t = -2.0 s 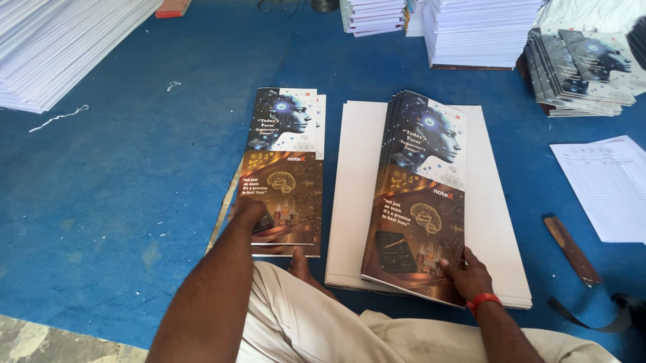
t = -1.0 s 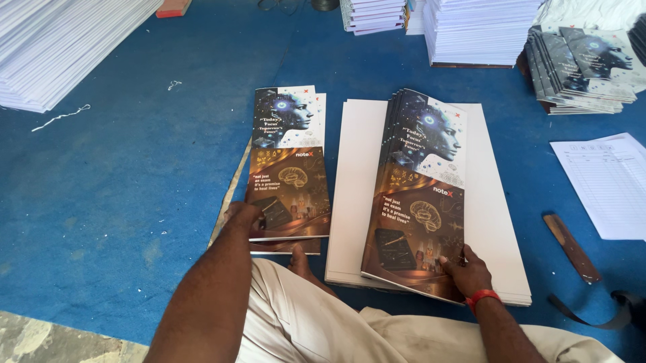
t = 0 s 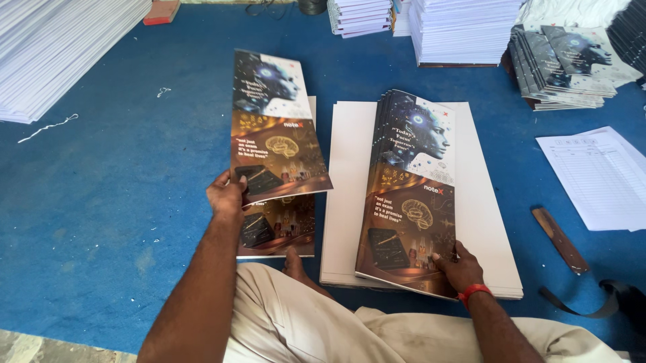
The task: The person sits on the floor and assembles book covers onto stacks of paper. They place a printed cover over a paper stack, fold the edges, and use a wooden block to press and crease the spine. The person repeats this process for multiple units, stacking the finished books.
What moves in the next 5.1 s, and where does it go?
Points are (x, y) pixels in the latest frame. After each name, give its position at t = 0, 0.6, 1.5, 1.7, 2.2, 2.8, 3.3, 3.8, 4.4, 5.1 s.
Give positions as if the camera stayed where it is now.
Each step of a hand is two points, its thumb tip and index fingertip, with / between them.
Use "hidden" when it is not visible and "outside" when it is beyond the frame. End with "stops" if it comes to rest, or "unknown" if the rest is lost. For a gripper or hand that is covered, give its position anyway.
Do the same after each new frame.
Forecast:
long noteX booklet with blue and brown cover: (277, 123) (301, 91) (351, 137) (346, 151) (355, 162) (380, 171) (393, 174) (394, 174) (401, 175) (409, 178)
left hand: (245, 177)/(241, 168) (260, 170)/(255, 155) (286, 184)/(287, 169) (287, 188)/(285, 174) (299, 192)/(300, 184) (327, 224)/(328, 213) (327, 222)/(326, 211) (316, 216)/(316, 209) (320, 221)/(318, 212) (309, 223)/(315, 212)
right hand: (434, 258)/(451, 243) (433, 256)/(450, 243) (434, 256)/(451, 243) (434, 257)/(452, 243) (434, 257)/(452, 243) (435, 256)/(452, 242) (449, 243)/(457, 240) (434, 259)/(449, 244) (436, 261)/(453, 243) (441, 254)/(452, 247)

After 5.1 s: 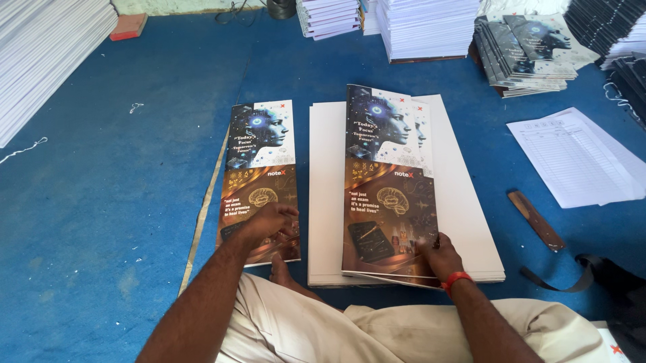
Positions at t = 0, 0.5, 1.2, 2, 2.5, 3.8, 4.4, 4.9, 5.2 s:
long noteX booklet with blue and brown cover: (258, 175) (258, 175) (258, 175) (257, 174) (264, 168) (257, 98) (342, 142) (367, 185) (373, 193)
left hand: (291, 225)/(296, 214) (291, 223)/(294, 214) (278, 216)/(279, 211) (244, 228)/(235, 231) (245, 226)/(236, 234) (231, 178)/(231, 174) (275, 188)/(278, 184) (301, 206)/(302, 204) (312, 221)/(312, 220)

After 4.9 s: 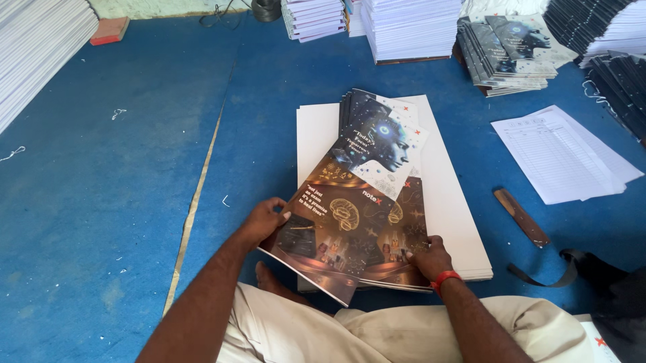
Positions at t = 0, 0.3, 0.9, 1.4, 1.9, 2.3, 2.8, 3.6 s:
long noteX booklet with blue and brown cover: (355, 192) (361, 200) (351, 178) (351, 172) (358, 173) (366, 171) (372, 175) (370, 179)
left hand: (289, 213)/(290, 212) (300, 228)/(300, 227) (297, 217)/(296, 221) (312, 233)/(305, 240) (322, 248)/(319, 245) (315, 252)/(314, 253) (311, 248)/(309, 248) (349, 214)/(343, 220)
right hand: (409, 254)/(429, 240) (409, 255)/(430, 240) (409, 254)/(429, 239) (409, 253)/(429, 239) (397, 247)/(426, 242) (410, 247)/(431, 240) (414, 251)/(428, 236) (403, 251)/(402, 248)

